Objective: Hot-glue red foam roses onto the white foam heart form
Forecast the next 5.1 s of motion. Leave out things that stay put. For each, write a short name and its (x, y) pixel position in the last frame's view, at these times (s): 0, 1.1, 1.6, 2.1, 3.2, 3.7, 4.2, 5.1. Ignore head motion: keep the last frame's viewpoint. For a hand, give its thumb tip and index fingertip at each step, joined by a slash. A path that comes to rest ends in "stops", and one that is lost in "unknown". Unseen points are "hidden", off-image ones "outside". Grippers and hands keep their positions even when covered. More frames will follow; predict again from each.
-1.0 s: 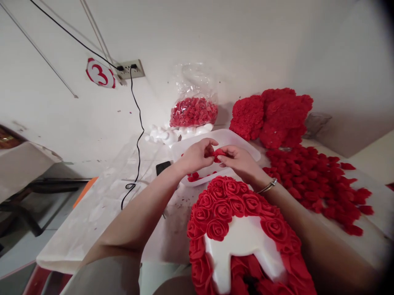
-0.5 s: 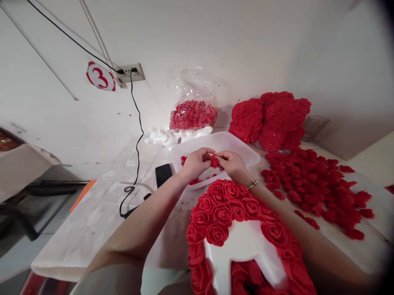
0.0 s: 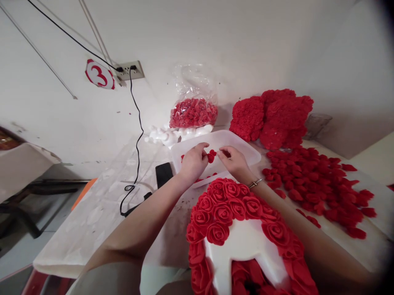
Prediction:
black hot glue gun: (142, 202) (151, 203) (146, 202) (144, 182) (186, 195) (187, 195) (141, 184) (149, 205)
red foam rose: (212, 156) (267, 161) (267, 194) (266, 259) (262, 250) (262, 249) (278, 276) (219, 274)
left hand: (204, 157)/(209, 145) (146, 218)/(146, 200) (140, 212)/(138, 209) (146, 200)/(132, 198) (175, 205)/(164, 208) (173, 207)/(159, 213) (142, 201)/(130, 193) (146, 212)/(143, 204)
right hand: (215, 153)/(215, 148) (267, 163)/(268, 159) unknown

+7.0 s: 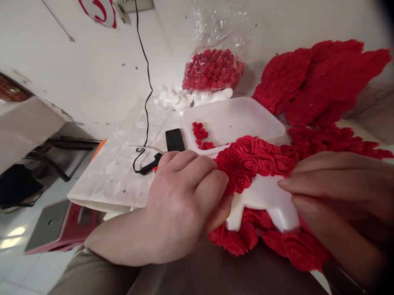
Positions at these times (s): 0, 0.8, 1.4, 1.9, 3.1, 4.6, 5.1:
white foam form covered with red roses: (259, 197) (254, 189) (255, 174) (256, 177) (257, 178) (256, 206) (255, 205)
red foam rose: hidden (227, 181) (220, 163) (218, 168) hidden (225, 212) (222, 214)
left hand: (230, 191)/(219, 190) (222, 191)/(222, 186) (222, 168)/(219, 168) (209, 171)/(216, 164) (252, 256)/(247, 149) (212, 146)/(210, 141) (214, 146)/(212, 141)
right hand: (288, 194)/(275, 189) (241, 171)/(227, 177) (260, 148)/(247, 149) (284, 158)/(274, 145) (282, 157)/(272, 148) (270, 156)/(261, 159) (270, 155)/(261, 159)

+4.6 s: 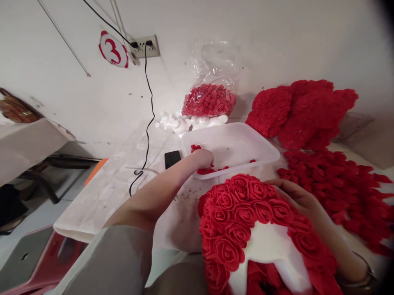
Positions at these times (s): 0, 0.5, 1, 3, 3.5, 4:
black hot glue gun: (157, 183) (157, 183) hidden (150, 180) (160, 173) (201, 187)
red foam rose: (228, 250) (225, 252) (224, 250) (236, 211) stops
red foam rose: hidden hidden hidden (303, 285) (283, 288) (284, 280)
left hand: (212, 169)/(210, 164) (213, 169)/(212, 163) (217, 162)/(214, 156) (148, 188)/(141, 189) (165, 193)/(155, 172) (193, 200)/(180, 183)
right hand: (269, 186)/(262, 187) (269, 184)/(261, 186) (271, 183)/(264, 186) (315, 279)/(305, 284) (299, 278)/outside (304, 268)/outside

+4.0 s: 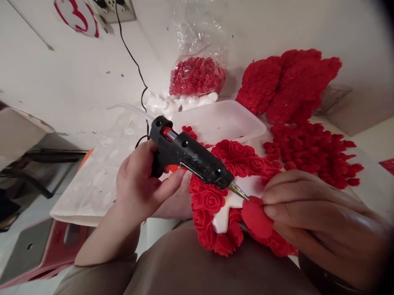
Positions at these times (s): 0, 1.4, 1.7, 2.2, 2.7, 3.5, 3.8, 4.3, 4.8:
white foam form covered with red roses: (239, 197) (239, 197) (239, 197) (239, 197) (242, 169) (238, 168) (237, 168) (237, 167) (235, 164)
black hot glue gun: (188, 156) (139, 156) (148, 176) stops
red foam rose: (211, 199) (211, 199) (211, 199) (211, 199) (219, 163) hidden hidden hidden hidden
red foam rose: (257, 217) (266, 183) (264, 167) (262, 162) (269, 177) (231, 180) (228, 176) (230, 174) hidden
left hand: (181, 168)/(167, 154) (142, 170)/(127, 160) (147, 186)/(138, 181) (153, 181)/(145, 169) (221, 212)/(216, 197) (221, 214)/(219, 197) (222, 213)/(220, 194) (221, 210)/(221, 192) (218, 205)/(216, 189)
right hand: (274, 207)/(268, 224) (275, 180)/(278, 185) (271, 167)/(273, 165) (270, 160)/(269, 160) (270, 169)/(276, 172) (240, 174)/(241, 181) (238, 171)/(241, 177) (241, 167)/(246, 169) unknown

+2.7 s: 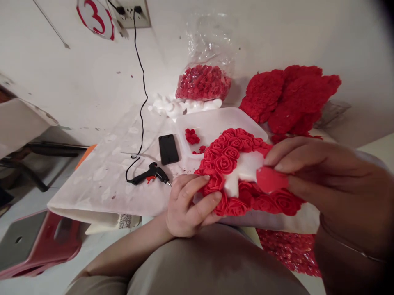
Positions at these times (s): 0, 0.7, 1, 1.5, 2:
white foam form covered with red roses: (245, 172) (241, 171) (240, 170) (240, 170) (238, 167)
red foam rose: (272, 179) (234, 181) (231, 178) (233, 176) hidden
left hand: (222, 213)/(218, 197) (223, 214)/(221, 198) (223, 213)/(222, 195) (223, 210)/(223, 192) (219, 205)/(218, 190)
right hand: (272, 172)/(279, 174) (243, 176)/(245, 182) (241, 174)/(245, 179) (244, 170)/(249, 171) unknown

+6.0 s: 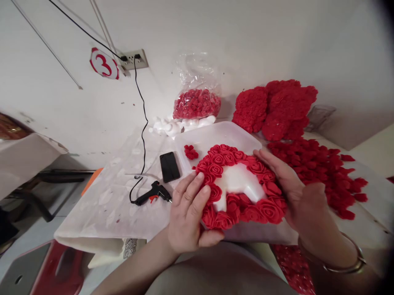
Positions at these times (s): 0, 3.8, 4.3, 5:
white foam form covered with red roses: (239, 185) (242, 214) stops
red foam rose: (214, 193) (217, 236) stops
red foam rose: hidden (197, 155) (205, 153) (239, 142)
left hand: (222, 239)/(210, 188) (199, 155)/(199, 151) (199, 160)/(199, 155) (240, 149)/(237, 134)

